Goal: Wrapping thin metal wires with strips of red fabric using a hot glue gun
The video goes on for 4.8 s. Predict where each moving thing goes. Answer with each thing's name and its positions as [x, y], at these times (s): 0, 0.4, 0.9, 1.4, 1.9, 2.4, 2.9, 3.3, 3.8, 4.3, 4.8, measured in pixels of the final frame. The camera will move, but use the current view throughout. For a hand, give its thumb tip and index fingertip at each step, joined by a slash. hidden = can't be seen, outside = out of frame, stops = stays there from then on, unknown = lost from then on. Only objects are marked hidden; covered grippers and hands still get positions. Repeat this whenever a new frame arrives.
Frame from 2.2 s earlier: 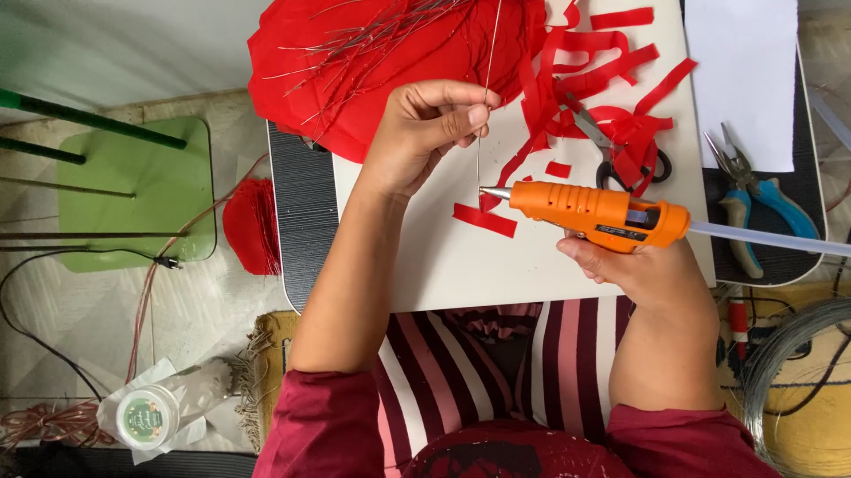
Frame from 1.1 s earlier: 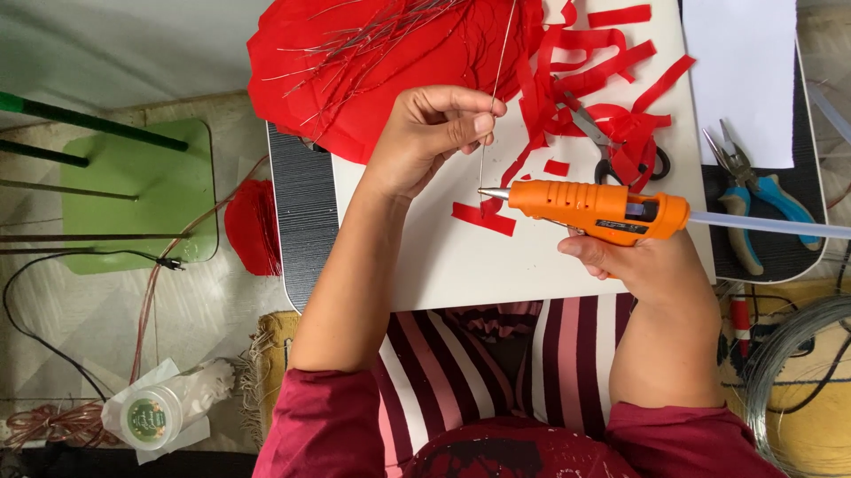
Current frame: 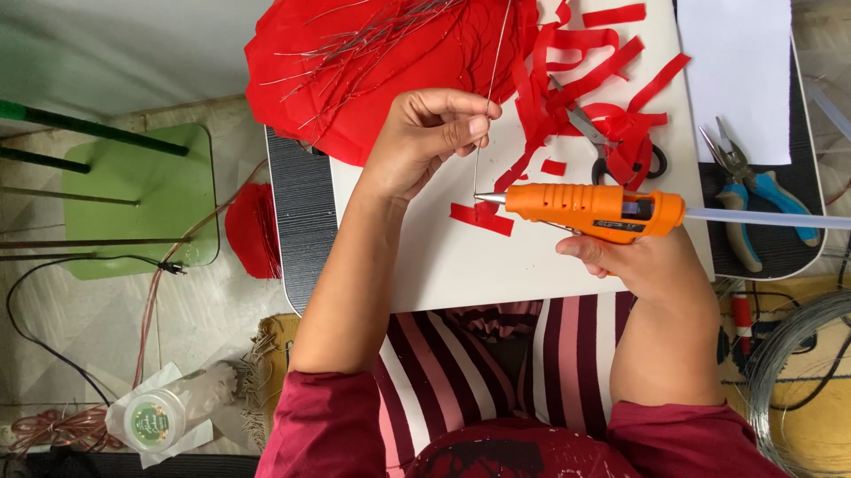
orange hot glue gun: [597, 210] [597, 213] [640, 201] hidden outside outside [809, 79] stops
thin metal wire: [491, 88] [492, 87] [498, 86] [492, 41] [488, 36] [485, 41] [485, 55] [477, 64] [496, 90] [506, 104] [529, 131]
long red fabric strip: [521, 159] [521, 159] [521, 159] [521, 159] [521, 159] [521, 159] [521, 159] [521, 159] [520, 220] [511, 238] [510, 251]
left hand: [484, 127]/[493, 112] [484, 127]/[493, 112] [488, 132]/[496, 115] [481, 124]/[491, 110] [480, 118]/[491, 103] [478, 120]/[489, 104] [479, 122]/[490, 106] [475, 112]/[483, 96] [496, 144]/[499, 141] [501, 163]/[508, 155] [515, 184]/[525, 172]
right hand: [562, 248]/[573, 225] [565, 252]/[573, 224] [588, 232]/[583, 228] [841, 148]/[765, 129] [795, 15]/[795, 28] [747, 24]/[778, 60] [755, 18]/[800, 53] [487, 230]/[511, 179] [516, 213]/[519, 222] [522, 228]/[533, 244] [517, 241]/[529, 253]

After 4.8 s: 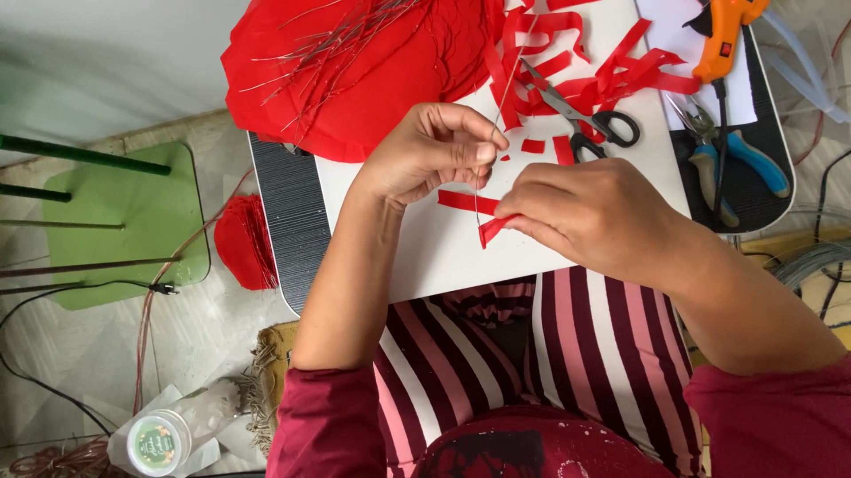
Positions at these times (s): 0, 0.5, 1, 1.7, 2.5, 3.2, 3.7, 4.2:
thin metal wire: [503, 104] [507, 101] [514, 82] [532, 93] [524, 149] [486, 161] [482, 195] [465, 194]
long red fabric strip: [497, 226] [484, 183] [496, 170] [466, 203] [542, 168] [547, 150] [547, 152] [568, 163]
left hand: [494, 156]/[503, 144] [506, 161]/[498, 159] [484, 147]/[506, 107] [500, 155]/[510, 144] [485, 117]/[489, 112] [496, 118]/[509, 129] [479, 96]/[491, 114] [502, 115]/[508, 141]
right hand: [501, 207]/[513, 217] [481, 186]/[474, 160] [475, 187]/[470, 178] [485, 199]/[473, 182] [505, 69]/[498, 33] [501, 65]/[499, 52] [498, 74]/[515, 83] [517, 88]/[509, 86]

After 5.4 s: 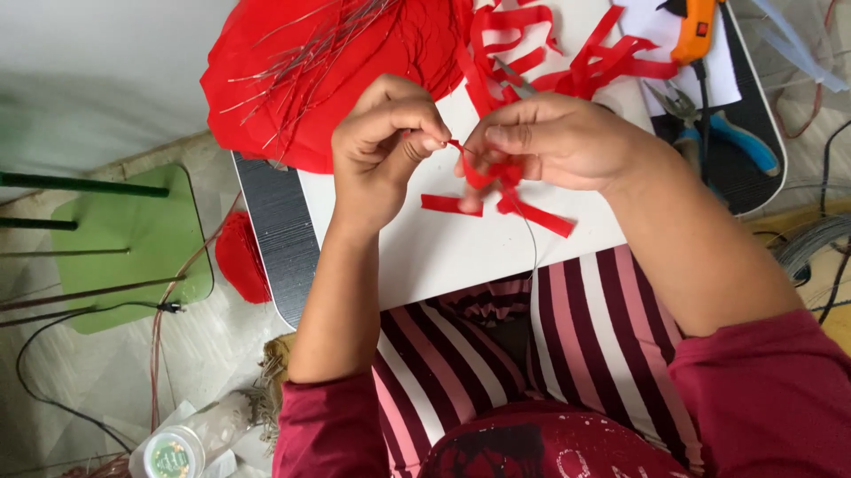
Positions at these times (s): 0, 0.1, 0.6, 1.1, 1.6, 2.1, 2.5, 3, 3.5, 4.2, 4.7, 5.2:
orange hot glue gun: [699, 16] [699, 16] [699, 16] [699, 16] [699, 16] [699, 16] [699, 16] [699, 16] [699, 16] outside [830, 21] [570, 131]
thin metal wire: [513, 199] [513, 163] [598, 104] [606, 86] [597, 96] [583, 93] [593, 86] [502, 58] outside outside outside outside
long red fabric strip: [503, 179] [513, 180] [504, 150] [507, 140] [512, 162] [557, 113] [499, 140] [581, 5] [418, 65] [462, 72] [470, 77] [470, 70]
left hand: [442, 133]/[442, 135] [440, 131]/[444, 134] [473, 147]/[476, 144] [486, 135]/[486, 142] [498, 172]/[497, 167] [494, 181]/[502, 169] [496, 144]/[491, 137] [473, 135]/[471, 119] [417, 90]/[421, 74] [438, 106]/[436, 77] [450, 109]/[441, 83] [452, 101]/[435, 83]
right hand: [487, 140]/[465, 169] [482, 147]/[472, 169] [515, 97]/[512, 126] [529, 93]/[525, 121] [537, 106]/[538, 146] [498, 129]/[522, 148] [521, 112]/[524, 132] outside outside outside [712, 111]/[714, 97] [545, 185]/[547, 157]

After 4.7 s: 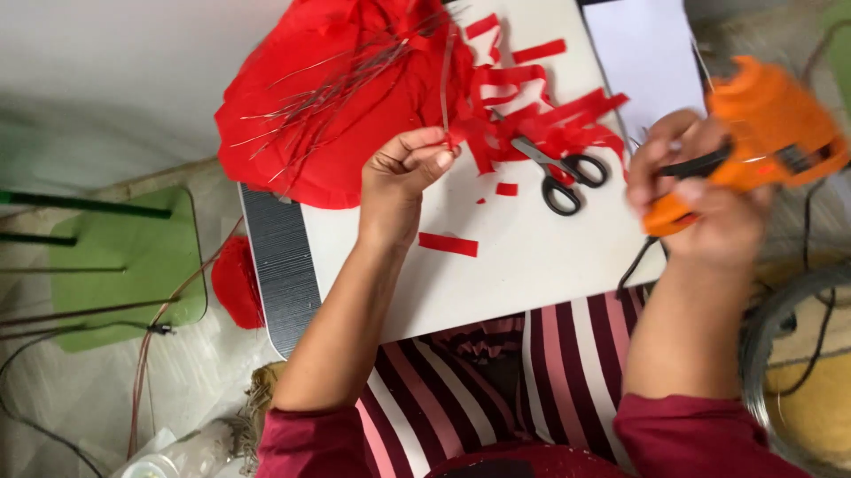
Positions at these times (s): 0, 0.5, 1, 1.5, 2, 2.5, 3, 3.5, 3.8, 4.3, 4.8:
orange hot glue gun: [765, 130] [557, 195] [546, 191] [548, 190] [558, 186] [565, 185] [574, 181] [568, 188] [569, 182] [584, 171] [598, 172]
thin metal wire: [448, 56] [469, 54] [474, 69] [478, 72] [489, 73] [498, 72] [505, 72] [502, 70] [507, 70] [535, 88] [516, 96]
long red fabric strip: [468, 130] [469, 125] [474, 128] [474, 129] [479, 129] [478, 129] [479, 137] [479, 133] [477, 131] [489, 154] [492, 161]
left hand: [449, 158]/[441, 134] [451, 151]/[435, 135] [457, 157]/[441, 141] [459, 158]/[443, 145] [464, 161]/[451, 147] [469, 163]/[456, 149] [472, 164]/[460, 150] [470, 164]/[457, 150] [467, 166]/[457, 155] [469, 177]/[467, 164] [470, 189]/[470, 175]
right hand: [686, 177]/[688, 164] [536, 232]/[538, 206] [530, 222]/[537, 204] [530, 217]/[538, 197] [535, 215]/[548, 190] [541, 212]/[557, 185] [544, 210]/[562, 181] [543, 213]/[558, 189] [545, 216]/[562, 186] [559, 202]/[565, 178] [569, 202]/[575, 182]

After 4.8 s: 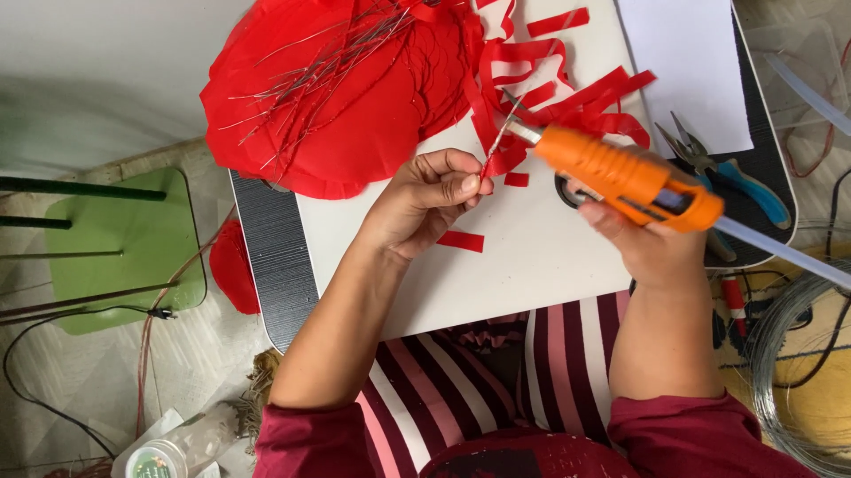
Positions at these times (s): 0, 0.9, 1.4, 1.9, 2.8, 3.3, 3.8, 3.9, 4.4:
orange hot glue gun: [625, 178] [640, 181] [633, 194] [637, 195] [837, 61] [730, 22] [722, 34] [701, 63] [701, 63]
thin metal wire: [532, 82] [532, 94] [525, 95] [529, 95] [488, 59] [477, 47] [477, 56] [478, 64] [499, 60]
long red fabric strip: [503, 157] [506, 161] [514, 143] [517, 141] [492, 135] [485, 136] [483, 139] [481, 138] [494, 148]
left hand: [476, 187]/[477, 171] [477, 195]/[477, 180] [487, 192]/[472, 182] [486, 191]/[473, 183] [462, 167]/[451, 154] [454, 164]/[440, 148] [455, 165]/[442, 150] [457, 167]/[444, 154] [462, 171]/[447, 161]
right hand: [588, 206]/[594, 182] [595, 208]/[603, 185] [587, 212]/[606, 189] [586, 210]/[610, 193] [805, 22]/[777, 22] [707, 21]/[791, 13] [714, 26]/[761, 39] [718, 21]/[753, 21] [511, 151]/[509, 117]

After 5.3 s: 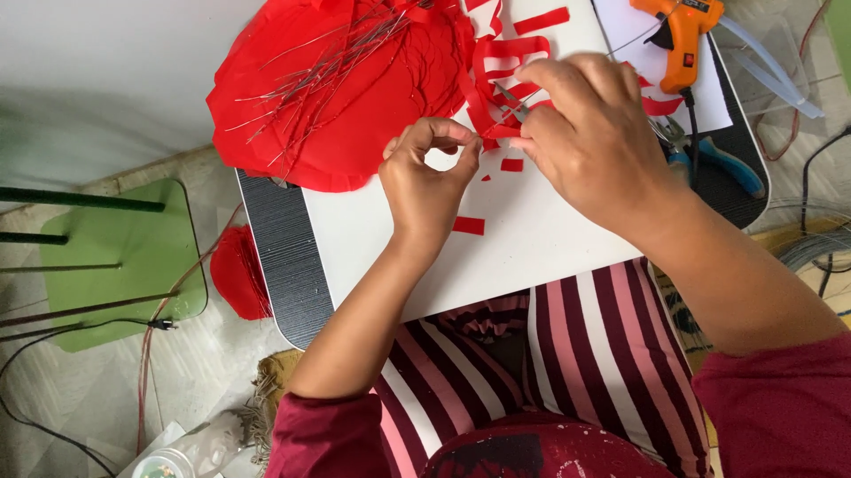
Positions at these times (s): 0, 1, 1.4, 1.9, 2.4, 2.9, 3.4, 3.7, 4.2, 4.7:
thin metal wire: [572, 73] [577, 74] [577, 77] [586, 75] [579, 81] [585, 91] [580, 92] [578, 102] [588, 95] [589, 97]
long red fabric strip: [505, 133] [512, 127] [506, 145] [510, 140] [515, 142] [523, 134] [529, 148] [523, 142] [543, 136] [538, 144]
left hand: [475, 146]/[465, 146] [480, 149]/[472, 146] [489, 166]/[496, 157] [492, 162]/[485, 157] [497, 171]/[496, 164] [485, 137]/[496, 144] [508, 174]/[517, 163] [498, 154]/[495, 155] [503, 157]/[498, 143] [499, 160]/[496, 157]
right hand: [503, 136]/[549, 136] [512, 120]/[546, 123] [503, 140]/[530, 138] [511, 141]/[547, 146] [508, 149]/[545, 137] [510, 129]/[550, 124] [507, 141]/[545, 142] [508, 136]/[542, 139] [508, 131]/[542, 133] [509, 140]/[542, 139]

